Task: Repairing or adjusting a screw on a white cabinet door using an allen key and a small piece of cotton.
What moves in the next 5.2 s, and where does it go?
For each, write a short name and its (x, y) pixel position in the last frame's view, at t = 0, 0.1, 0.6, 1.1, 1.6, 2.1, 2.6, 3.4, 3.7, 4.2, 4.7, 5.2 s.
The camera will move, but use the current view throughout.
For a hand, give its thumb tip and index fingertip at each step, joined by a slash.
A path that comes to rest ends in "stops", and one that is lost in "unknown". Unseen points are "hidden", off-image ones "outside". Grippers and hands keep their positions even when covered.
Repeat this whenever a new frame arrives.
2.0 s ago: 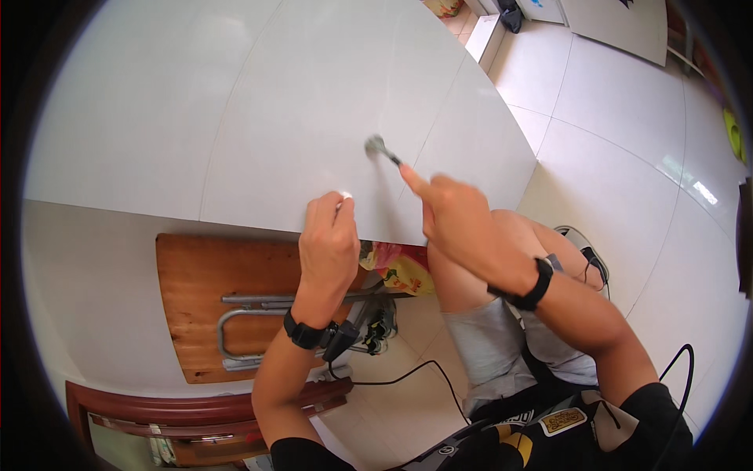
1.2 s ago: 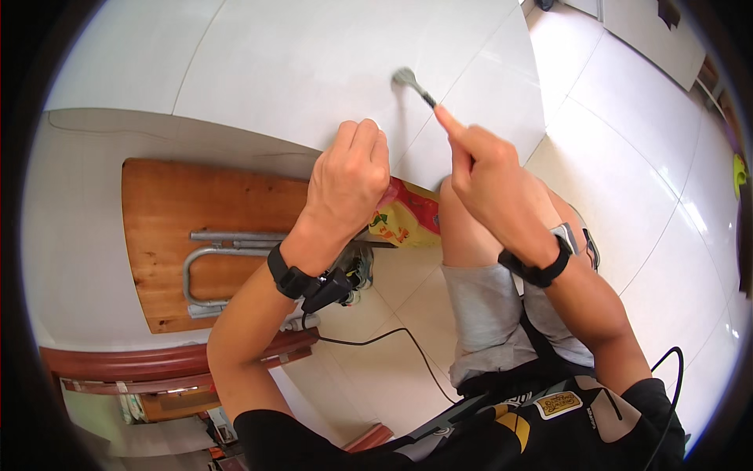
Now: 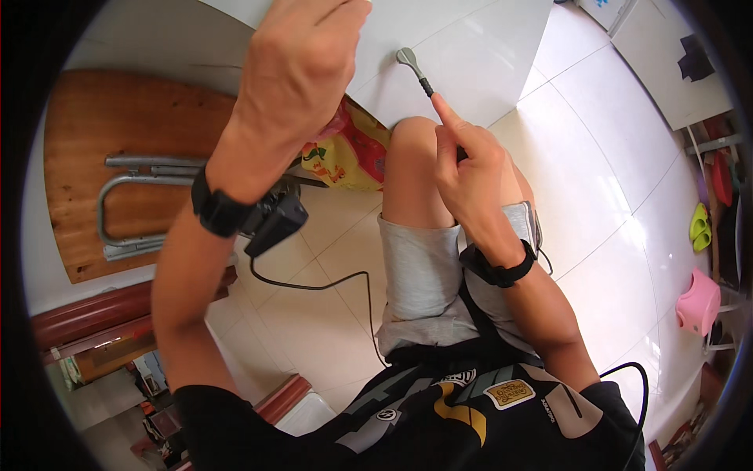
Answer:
long-handled metal scraper tool: (432, 95) (434, 96) (422, 82) (435, 96) (463, 102) (471, 94) (457, 78) (434, 91) (444, 60) (453, 35) (444, 66) (487, 46)
small white cotton wad: (369, 36) (375, 18) (370, 186) (385, 183) (417, 61) (431, 68) (353, 215) (413, 195) stops
left hand: (343, 25)/(364, 9) (349, 51)/(372, 32) (373, 196)/(372, 188) (385, 194)/(377, 185) (405, 77)/(407, 63) (421, 85)/(432, 72) (356, 221)/(351, 214) (412, 204)/(406, 197) (416, 204)/(411, 199) (418, 203)/(415, 198) (417, 204)/(415, 201) (420, 205)/(419, 203)
right hand: (443, 136)/(432, 99) (445, 134)/(437, 97) (445, 114)/(431, 79) (447, 125)/(438, 92) (460, 133)/(468, 103) (468, 130)/(473, 101) (464, 108)/(460, 80) (457, 114)/(451, 89) (458, 98)/(450, 70) (465, 77)/(457, 45) (459, 104)/(449, 73) (489, 82)/(486, 56)

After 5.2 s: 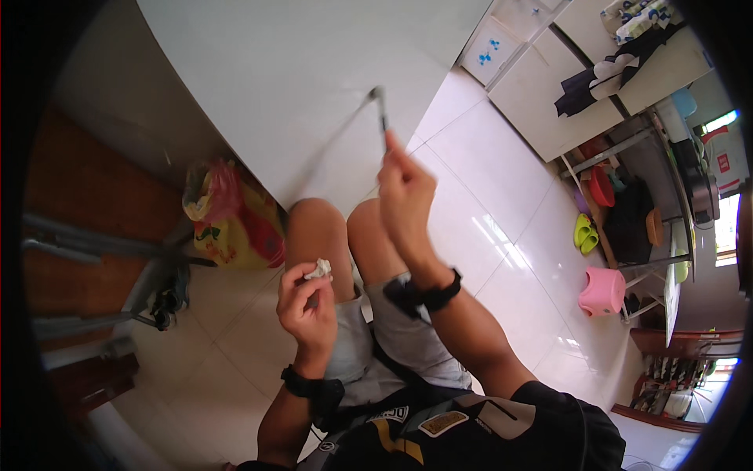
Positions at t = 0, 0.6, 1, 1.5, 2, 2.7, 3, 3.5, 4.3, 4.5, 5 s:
long-handled metal scraper tool: (385, 127) (389, 127) (398, 127) (401, 115) (395, 134) (339, 199) (332, 195) (338, 194) (352, 186) (356, 184) (368, 167)
small white cotton wad: (320, 270) (321, 268) (323, 269) (322, 269) (317, 271) (407, 12) (395, 53) hidden hidden hidden (356, 105)
left hand: (323, 280)/(324, 279) (322, 277)/(322, 275) (324, 280)/(324, 277) (324, 279)/(324, 277) (321, 280)/(321, 279) (389, 21)/(406, 17) (379, 66)/(375, 69) outside outside outside (344, 113)/(354, 112)
right hand: (385, 161)/(383, 135) (394, 151)/(393, 127) (392, 158)/(391, 135) (403, 141)/(404, 118) (414, 164)/(400, 139) (349, 223)/(339, 198) stops

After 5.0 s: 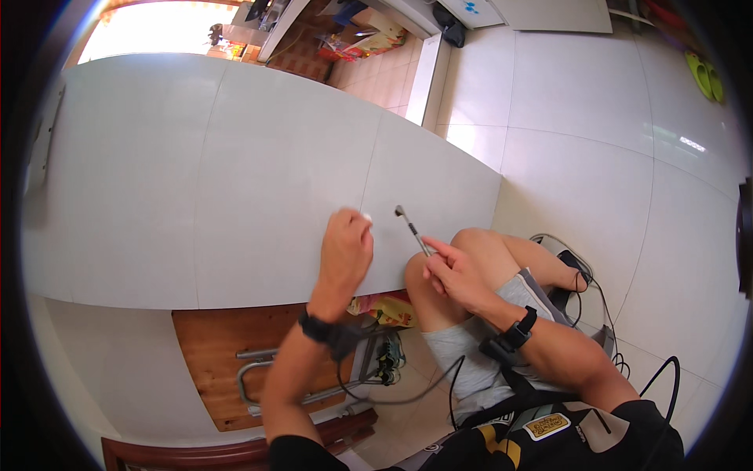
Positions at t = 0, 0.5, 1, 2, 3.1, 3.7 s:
long-handled metal scraper tool: (418, 237) (390, 161) (389, 250) (398, 285) (401, 272) (414, 247)
small white cotton wad: (366, 219) (351, 330) (395, 319) (402, 325) (396, 314) (399, 314)
left hand: (364, 230)/(367, 225) (359, 333)/(358, 332) (398, 325)/(396, 324) (406, 331)/(404, 330) (399, 318)/(394, 315) (404, 320)/(399, 317)
right hand: (432, 258)/(425, 237) (406, 195)/(395, 175) (408, 262)/(397, 240) (419, 306)/(406, 285) (419, 281)/(411, 269) (424, 272)/(417, 259)

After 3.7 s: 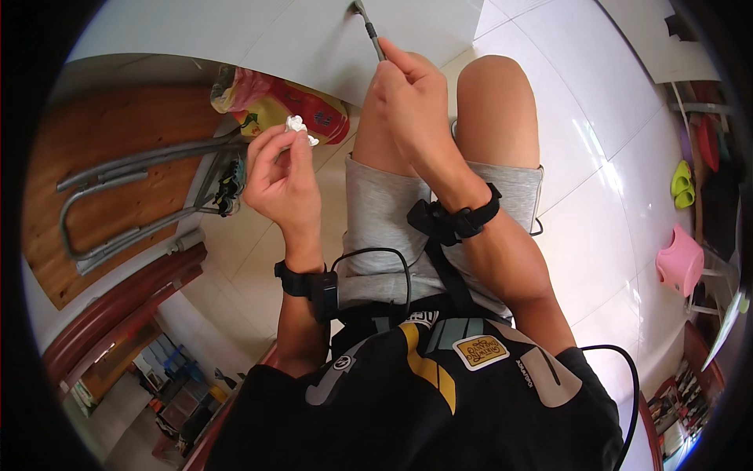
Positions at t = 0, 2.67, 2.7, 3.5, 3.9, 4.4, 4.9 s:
long-handled metal scraper tool: (374, 38) (408, 47) (401, 49) (334, 91) (354, 67) (379, 42) (370, 18)
small white cotton wad: (296, 125) (348, 136) (348, 140) (342, 131) (316, 108) (321, 65) (323, 91)
left hand: (301, 137)/(295, 131) (340, 138)/(345, 135) (341, 148)/(346, 144) (343, 139)/(341, 130) (318, 118)/(314, 111) (314, 77)/(310, 71) (320, 101)/(317, 93)
right hand: (371, 77)/(364, 56) (421, 76)/(405, 53) (416, 80)/(399, 57) (363, 120)/(347, 91) (373, 102)/(358, 72) (384, 76)/(376, 46) (387, 57)/(379, 26)

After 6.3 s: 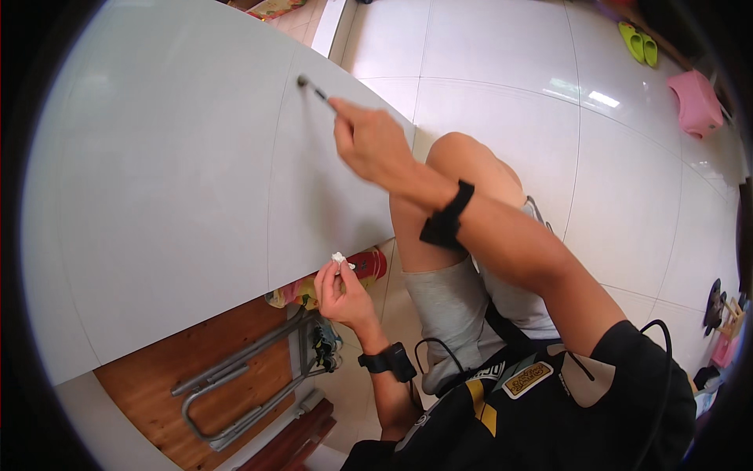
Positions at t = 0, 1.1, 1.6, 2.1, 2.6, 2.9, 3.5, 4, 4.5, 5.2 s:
long-handled metal scraper tool: (326, 100) (335, 77) (333, 123) (362, 112) (365, 104) (355, 108) (357, 137) (351, 165) (355, 188) (357, 180)
small white cotton wad: (339, 258) (332, 268) (322, 233) (328, 80) (361, 197) (375, 243) (392, 285) (379, 267) (387, 258) (343, 233)
left hand: (342, 266)/(336, 263) (336, 273)/(332, 273) (324, 240)/(319, 238) (324, 86)/(328, 85) (367, 164)/(365, 166) (373, 250)/(376, 245) (395, 293)/(395, 291) (383, 271)/(381, 270) (390, 263)/(389, 260) (348, 240)/(344, 236)
right hand: (342, 127)/(333, 117) (354, 104)/(337, 80) (365, 139)/(343, 121) (370, 130)/(361, 136) (371, 119)/(364, 125) (365, 131)/(355, 134) (372, 153)/(354, 145) (376, 170)/(358, 169) (375, 193)/(364, 190) (372, 182)/(361, 187)

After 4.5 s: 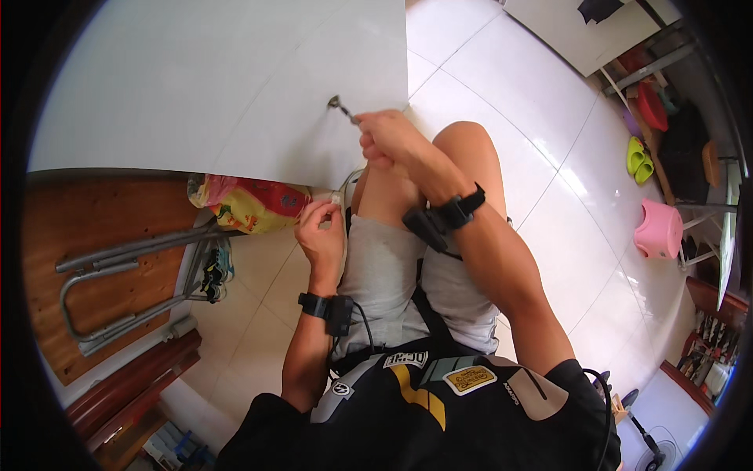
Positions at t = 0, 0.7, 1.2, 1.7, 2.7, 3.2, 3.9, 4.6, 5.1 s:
long-handled metal scraper tool: (351, 115) (360, 109) (386, 75) (430, 60) (334, 148) (325, 164) (320, 170) (369, 111) (344, 143)
small white cotton wad: (335, 200) (313, 151) hidden hidden hidden (322, 208) (311, 214) hidden hidden
left hand: (335, 207)/(335, 204) (313, 161)/(313, 155) (350, 111)/(351, 114) (394, 36)/(392, 40) (314, 260)/(306, 247) (328, 212)/(322, 205) (317, 216)/(309, 211) (332, 172)/(334, 168) (324, 247)/(325, 246)
right hand: (368, 130)/(355, 123) (374, 118)/(357, 117) (393, 95)/(383, 84) (428, 79)/(420, 69) (350, 155)/(339, 144) (335, 164)/(327, 162) (329, 169)/(323, 163) (379, 111)/(368, 104) (362, 156)/(354, 135)

